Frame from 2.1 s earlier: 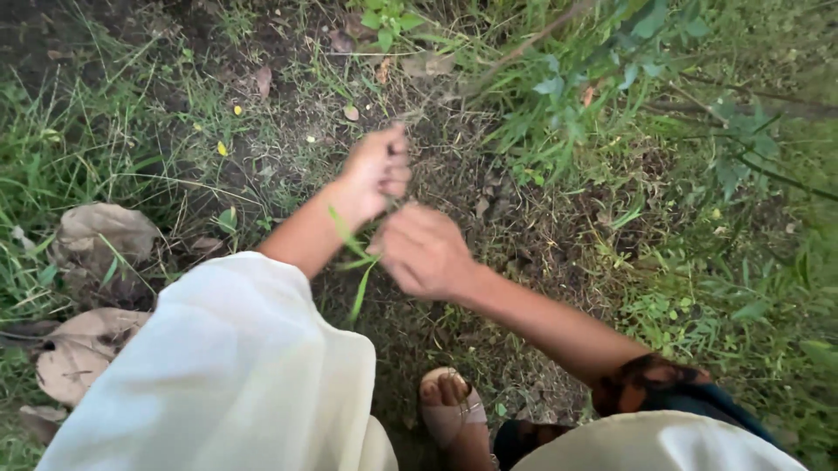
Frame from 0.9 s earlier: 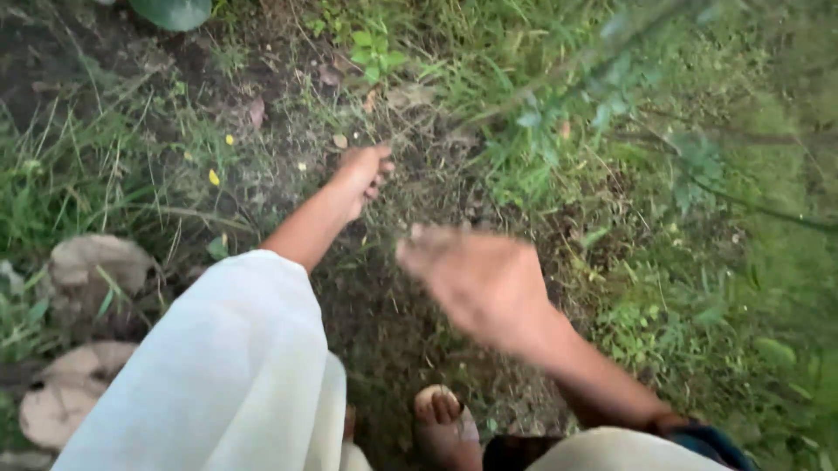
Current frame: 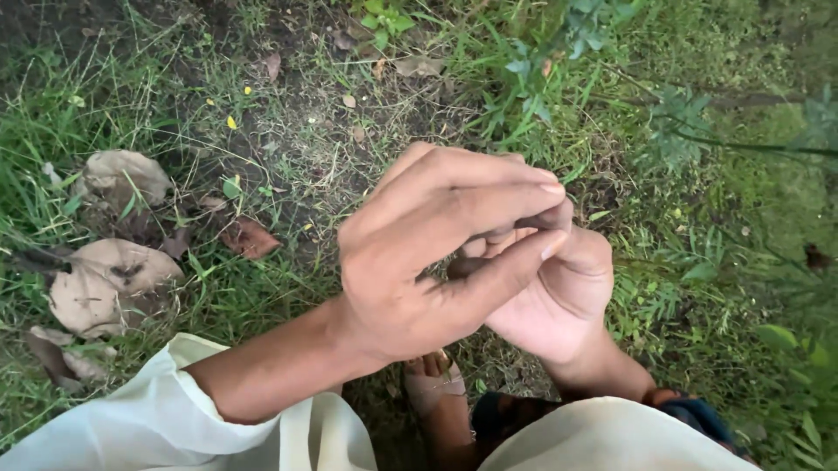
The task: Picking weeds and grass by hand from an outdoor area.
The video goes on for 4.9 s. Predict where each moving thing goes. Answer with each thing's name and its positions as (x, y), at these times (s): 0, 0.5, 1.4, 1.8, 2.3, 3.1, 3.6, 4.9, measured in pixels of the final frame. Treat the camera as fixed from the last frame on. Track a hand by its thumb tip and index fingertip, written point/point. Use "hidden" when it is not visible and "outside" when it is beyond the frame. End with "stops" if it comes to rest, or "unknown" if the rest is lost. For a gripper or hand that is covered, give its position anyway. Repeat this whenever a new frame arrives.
crumpled purplish-brown dry leaf: (344, 41) (344, 41) (341, 28) (300, 75) (314, 96) (317, 113) (329, 130) hidden
pale oblong dry leaf: (419, 65) (419, 65) (419, 65) (419, 65) hidden hidden (373, 101) hidden
left hand: (547, 241)/(542, 191) (372, 116)/(356, 100) (327, 88)/(320, 69) (306, 57)/(291, 51) (308, 98)/(309, 71) (319, 108)/(319, 88) (328, 102)/(330, 92) (149, 225)/(80, 179)
right hand: (553, 236)/(537, 198) (398, 206)/(391, 175) (363, 54)/(358, 45) (322, 88)/(314, 81) (400, 86)/(398, 26) (421, 77)/(419, 77) (396, 117)/(371, 105) (311, 224)/(303, 205)

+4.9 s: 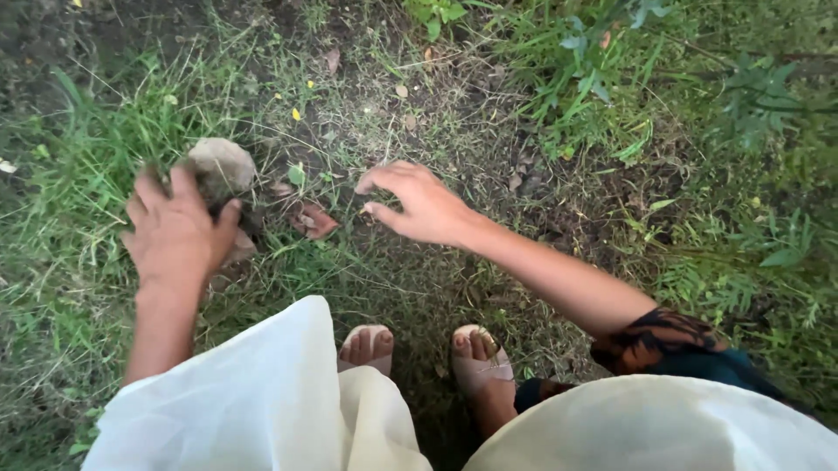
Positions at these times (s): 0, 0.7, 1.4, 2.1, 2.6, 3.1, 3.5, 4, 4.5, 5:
pale dry grass stalk: hidden hidden (380, 145) (385, 145) (424, 171) (422, 171) (450, 147) hidden hidden hidden
left hand: (233, 209)/(180, 169) (389, 191)/(374, 134) (357, 173)/(361, 165) (373, 177)/(372, 169) (409, 205)/(410, 195) (406, 206)/(407, 199) (423, 171)/(426, 154) (442, 153)/(449, 127) (426, 149)/(435, 125) (467, 171)/(450, 141)
right hand: (370, 208)/(363, 191) (476, 134)/(470, 120) (465, 159)/(461, 143) (513, 387)/(493, 380) (514, 421)/(493, 418) (493, 404)/(486, 394) (502, 408)/(493, 399) (553, 157)/(558, 140) (563, 143)/(557, 133) (489, 162)/(485, 165)

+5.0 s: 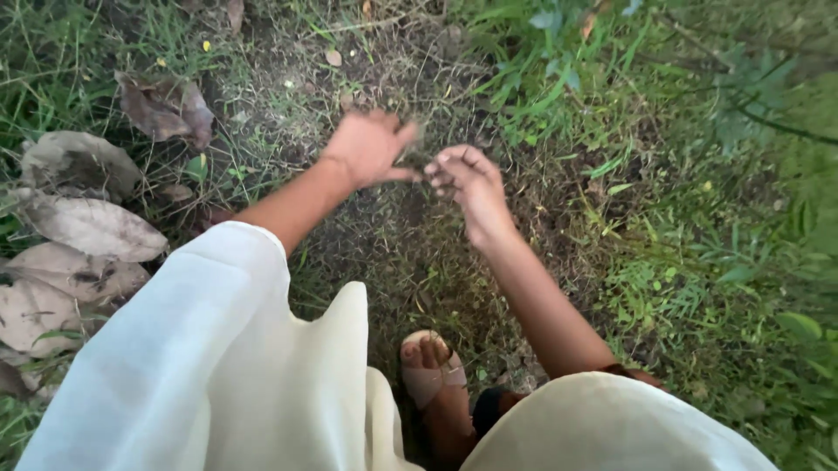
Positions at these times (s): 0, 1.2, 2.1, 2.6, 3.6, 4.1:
left hand: (416, 162)/(396, 124) (350, 177)/(357, 179) (124, 285)/(33, 225) (398, 283)/(419, 262) (385, 342)/(387, 313) (357, 340)/(354, 332)
right hand: (442, 157)/(437, 160) (387, 216)/(389, 217) (342, 266)/(319, 248) (497, 254)/(494, 223) (482, 265)/(475, 265) (430, 336)/(426, 322)

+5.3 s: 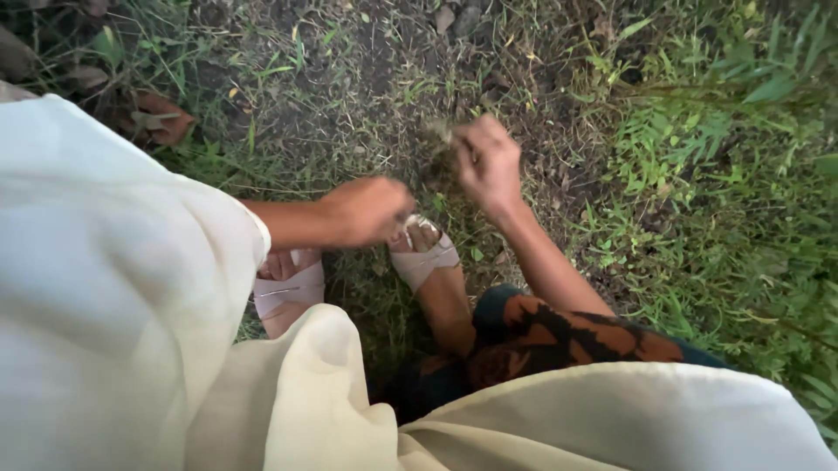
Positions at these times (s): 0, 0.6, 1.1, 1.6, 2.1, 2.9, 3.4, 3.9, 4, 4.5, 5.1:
handful of weeds and grass bits: (436, 141) (387, 138) (355, 143) (355, 179) (338, 156) (387, 120) (364, 135) (353, 134) (365, 124) (383, 109) (340, 129)
left hand: (388, 224)/(396, 216) (376, 118)/(390, 126) (361, 115)/(370, 122) (388, 157)/(383, 171) (381, 136)/(365, 135) (395, 96)/(384, 131) (388, 108)/(368, 141) (380, 86)/(368, 124) (383, 72)/(378, 111) (391, 44)/(391, 81) (367, 84)/(356, 119)
right hand: (457, 143)/(449, 135) (395, 145)/(406, 117) (402, 84)/(416, 88) (363, 171)/(384, 153) (442, 82)/(453, 65) (420, 115)/(424, 107) (508, 77)/(526, 69) (478, 75)/(478, 84) (445, 107)/(440, 109) (381, 139)/(389, 131) outside

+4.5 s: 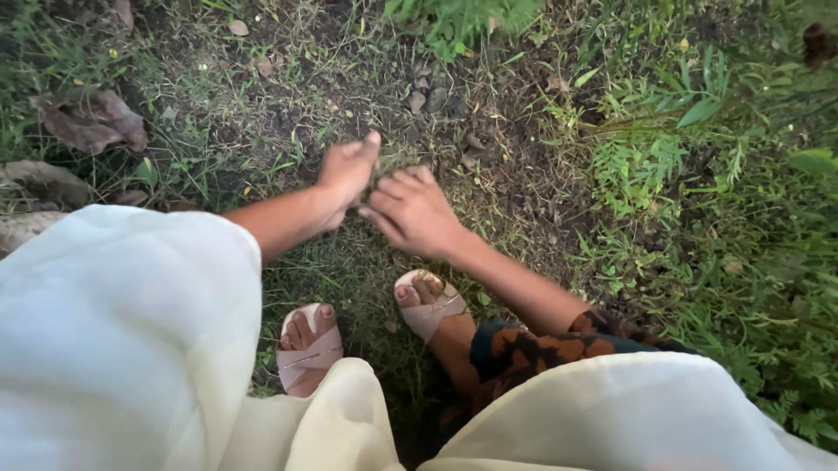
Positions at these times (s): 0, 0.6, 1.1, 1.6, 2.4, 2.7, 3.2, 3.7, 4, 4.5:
handful of weeds and grass bits: (367, 187) (334, 209) (331, 212) (334, 209) (343, 199) (347, 191) (356, 193) (361, 198) (363, 196) (352, 198)
left hand: (367, 135)/(372, 163) (352, 169)/(347, 199) (351, 175)/(343, 204) (355, 174)/(345, 202) (342, 160)/(351, 181) (347, 145)/(368, 160) (367, 152)/(365, 179) (376, 152)/(375, 178) (376, 150)/(374, 178) (365, 155)/(365, 183)
right hand: (367, 213)/(373, 204) (482, 67)/(497, 60) (466, 77)/(484, 79) (458, 81)/(461, 92) (360, 210)/(356, 195) (357, 212)/(352, 186) (479, 136)/(488, 114) (524, 126)/(529, 121) (543, 64)/(567, 49) (533, 65)/(528, 66)

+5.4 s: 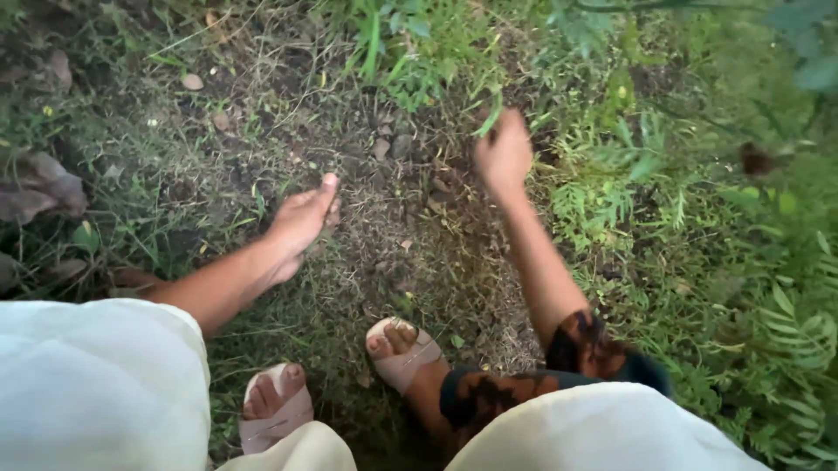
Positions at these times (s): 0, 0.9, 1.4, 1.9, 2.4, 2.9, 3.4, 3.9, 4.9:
handful of weeds and grass bits: (326, 216) (322, 217) (336, 248) (297, 237) hidden hidden hidden hidden hidden
left hand: (330, 178)/(333, 212) (329, 179)/(332, 213) (344, 208)/(346, 243) (292, 193)/(308, 218) outside outside (134, 147)/(146, 141) (167, 160)/(180, 158) (47, 146)/(59, 163)
right hand: (485, 129)/(478, 117) (461, 153)/(453, 157) (339, 246)/(348, 228) (357, 251)/(357, 229) (111, 279)/(81, 249) (97, 193)/(88, 178) (179, 84)/(172, 49) (171, 51)/(177, 51) (93, 46)/(92, 20)

